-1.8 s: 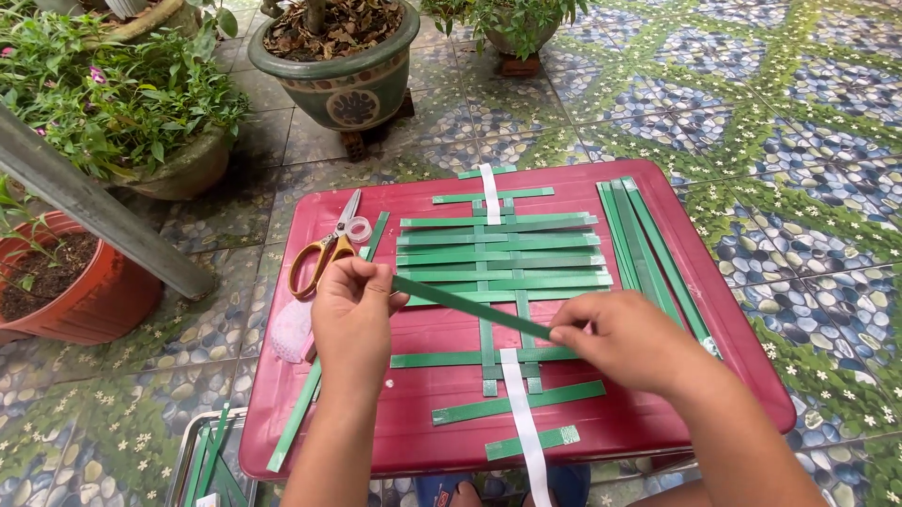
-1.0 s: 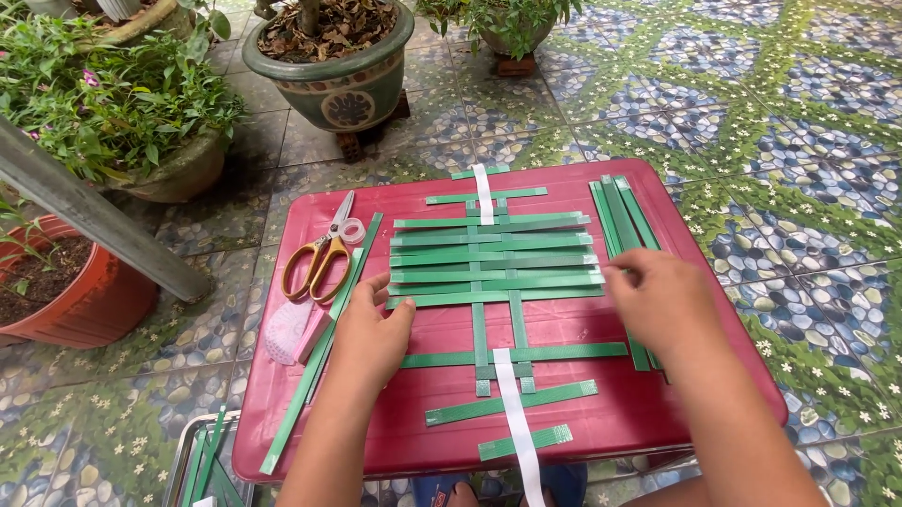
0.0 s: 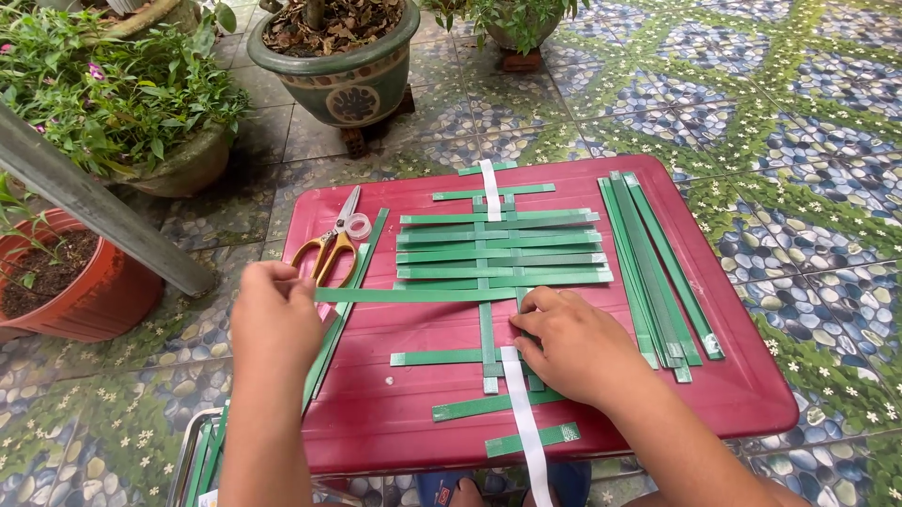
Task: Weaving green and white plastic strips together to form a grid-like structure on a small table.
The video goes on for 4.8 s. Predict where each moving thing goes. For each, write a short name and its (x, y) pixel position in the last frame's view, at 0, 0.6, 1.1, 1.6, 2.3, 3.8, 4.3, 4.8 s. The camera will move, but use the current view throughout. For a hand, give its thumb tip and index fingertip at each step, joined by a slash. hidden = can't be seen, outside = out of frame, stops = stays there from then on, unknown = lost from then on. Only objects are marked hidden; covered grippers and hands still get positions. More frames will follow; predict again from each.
green plastic strip: (413, 296) (450, 284) (491, 292) (659, 252) hidden hidden hidden hidden
green plastic strip: (503, 282) (503, 282) (503, 282) (503, 282) (499, 280) (364, 280) (495, 266) (509, 307)
left hand: (307, 288)/(295, 284) (308, 257)/(293, 263) (384, 262)/(371, 273) (416, 278)/(403, 259) (417, 294)/(395, 266) (254, 236)/(240, 220) (329, 230)/(308, 218) (378, 237)/(357, 225)
right hand: (522, 341)/(516, 325) (603, 255)/(582, 249) (573, 315)/(568, 295) (663, 269)/(671, 295) (588, 288)/(576, 274) (526, 329)/(520, 309) (587, 296)/(565, 280) (593, 348)/(583, 361)

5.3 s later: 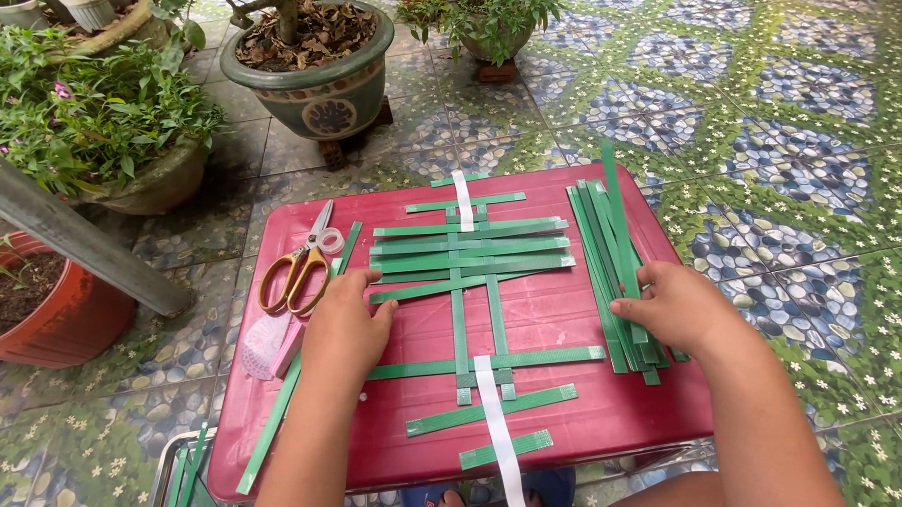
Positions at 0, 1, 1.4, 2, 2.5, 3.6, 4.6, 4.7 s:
green strip frame with white straps: (476, 307) (476, 307) (476, 307) (476, 307) (476, 307) (478, 330) stops
green plastic strip: (471, 282) (465, 287) (424, 294) (429, 291) (505, 312) hidden hidden hidden
green plastic strip: (472, 261) (472, 261) (472, 261) (472, 261) (472, 261) (472, 261) (565, 333) (597, 318)
left hand: (391, 304)/(377, 279) (385, 303)/(389, 289) (327, 304)/(330, 295) (283, 267)/(272, 260) (373, 263)/(366, 253) (500, 427)/(488, 394) stops
right hand: (613, 306)/(642, 276) (538, 321)/(529, 293) (514, 340)/(501, 322) (568, 297)/(542, 296) (567, 335)/(573, 350) (606, 301)/(627, 320) (672, 360)/(699, 371) (714, 360)/(740, 378)

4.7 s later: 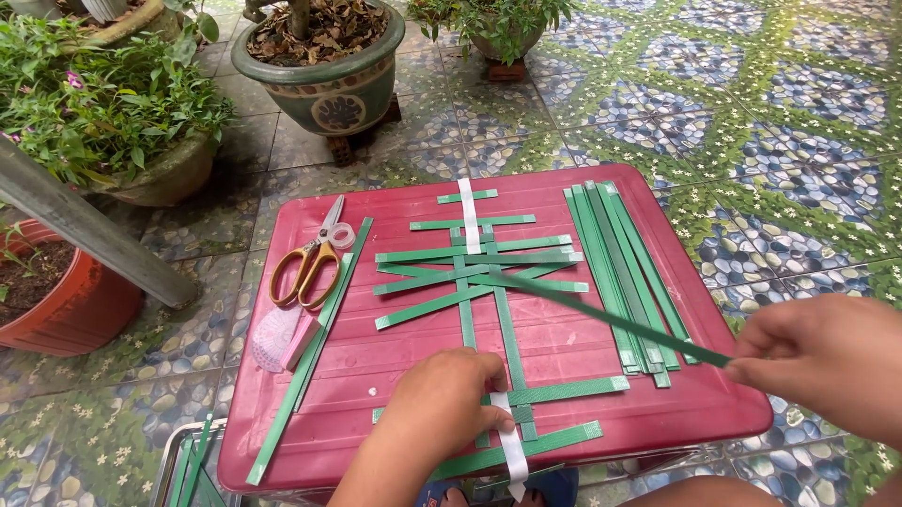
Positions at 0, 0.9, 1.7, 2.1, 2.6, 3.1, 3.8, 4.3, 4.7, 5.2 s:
green plastic strip: (609, 318) (592, 257) hidden hidden hidden hidden hidden hidden hidden hidden
green plastic strip: (483, 279) (485, 281) (641, 256) (605, 255) hidden hidden hidden hidden hidden hidden
green plastic strip: (485, 259) (485, 259) (485, 259) (485, 259) (483, 260) (517, 270) (600, 250) hidden hidden hidden
green plastic strip: (465, 272) (465, 272) (465, 272) (465, 272) (465, 272) (465, 272) (465, 272) (465, 272) (480, 291) (408, 306)
left hand: (508, 430)/(495, 391) (508, 433)/(496, 395) (510, 435)/(496, 395) (509, 434)/(495, 396) (511, 435)/(495, 395) (510, 433)/(496, 395) (509, 434)/(495, 396) (460, 353)/(447, 349) (398, 341)/(397, 314) (311, 351)/(319, 358)
right hand: (727, 363)/(752, 382) (564, 289)/(568, 278) (751, 334)/(768, 355) (631, 314)/(647, 339) (567, 279)/(572, 261) (603, 293)/(609, 281) (630, 305)/(652, 332) (612, 298)/(639, 311) (526, 343)/(515, 327) (524, 358)/(515, 341)

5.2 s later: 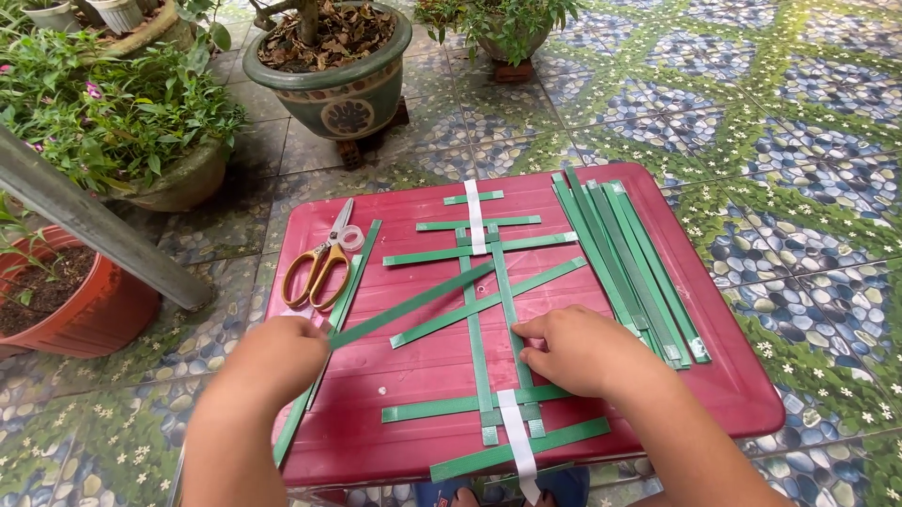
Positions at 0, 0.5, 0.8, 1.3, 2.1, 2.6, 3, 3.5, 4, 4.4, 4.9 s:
green plastic strip: (411, 304) (484, 272) (480, 374) (533, 301) hidden hidden hidden hidden hidden hidden hidden
green plastic strip: (489, 301) (489, 301) (489, 301) (489, 301) (474, 309) (461, 252) (504, 324) (608, 272) (601, 272) hidden hidden
left hand: (320, 350)/(328, 357) (363, 295)/(368, 300) (421, 291)/(416, 308) (431, 288)/(435, 282) (405, 352)/(413, 345) (376, 325)/(391, 310) (445, 313)/(463, 316) (461, 319)/(449, 278) (476, 336)/(470, 305) (494, 334)/(472, 310) (467, 331)/(452, 305)
right hand: (529, 356)/(520, 338) (648, 239)/(598, 270) (586, 337)/(566, 345) (561, 317)/(562, 334) (601, 282)/(607, 275) (588, 255)/(585, 247) (560, 326)/(567, 338) (622, 281)/(623, 286) (636, 263)/(642, 263) (613, 259)/(608, 266) (620, 261)/(615, 262)

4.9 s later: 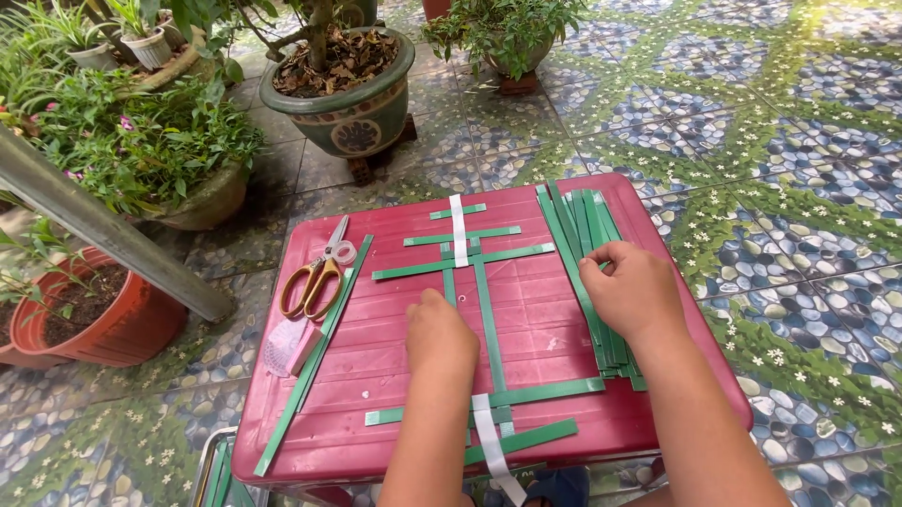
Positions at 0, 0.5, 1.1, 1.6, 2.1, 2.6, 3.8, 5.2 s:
green strip frame with white straps: (472, 331) (456, 324) (454, 320) (456, 291) (414, 228) (251, 403) hidden hidden
left hand: (449, 336)/(437, 311) (433, 312)/(426, 292) (437, 312)/(419, 297) (447, 272)/(448, 256) (370, 221)/(358, 155) (188, 400)/(188, 229) unknown
right hand: (588, 268)/(587, 269) (600, 265)/(598, 268) (604, 267)/(600, 269) (607, 265)/(602, 267) (676, 268)/(669, 259) (653, 505)/(606, 474) unknown

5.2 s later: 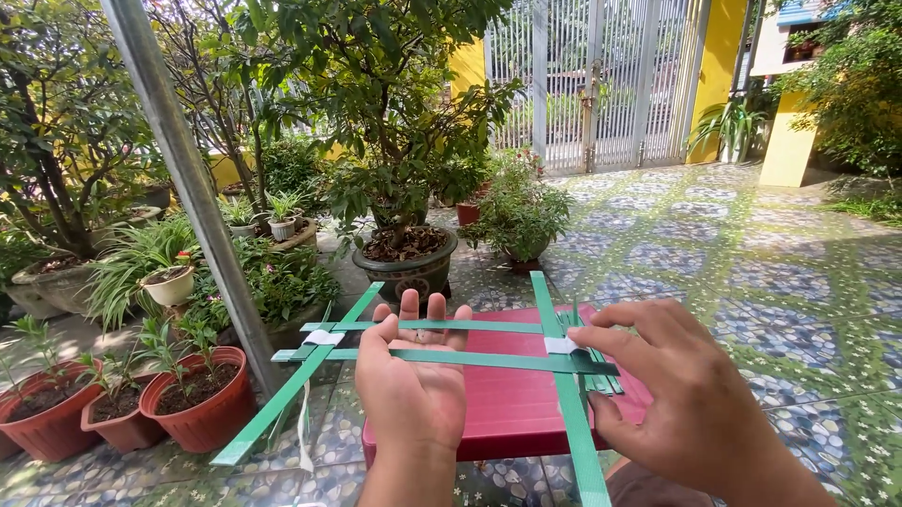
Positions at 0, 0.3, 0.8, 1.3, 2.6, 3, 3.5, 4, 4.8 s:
green strip frame with white straps: (440, 342) (439, 342) (452, 347) (448, 349) (472, 371) (468, 365) (469, 366) (469, 367) (453, 367)
left hand: (409, 330)/(401, 311) (412, 330)/(402, 310) (416, 328)/(406, 307) (406, 324)/(397, 299) (435, 327)/(437, 295) (432, 325)/(431, 294) (430, 323)/(429, 289) (429, 323)/(427, 290) (410, 326)/(409, 293)
right hand: (631, 355)/(611, 316) (656, 371)/(625, 337) (623, 376)/(596, 355) (656, 374)/(616, 365) (596, 458)/(552, 442) (591, 446)/(567, 442) (607, 445)/(584, 454) (624, 410)/(635, 455) (611, 396)/(591, 411)

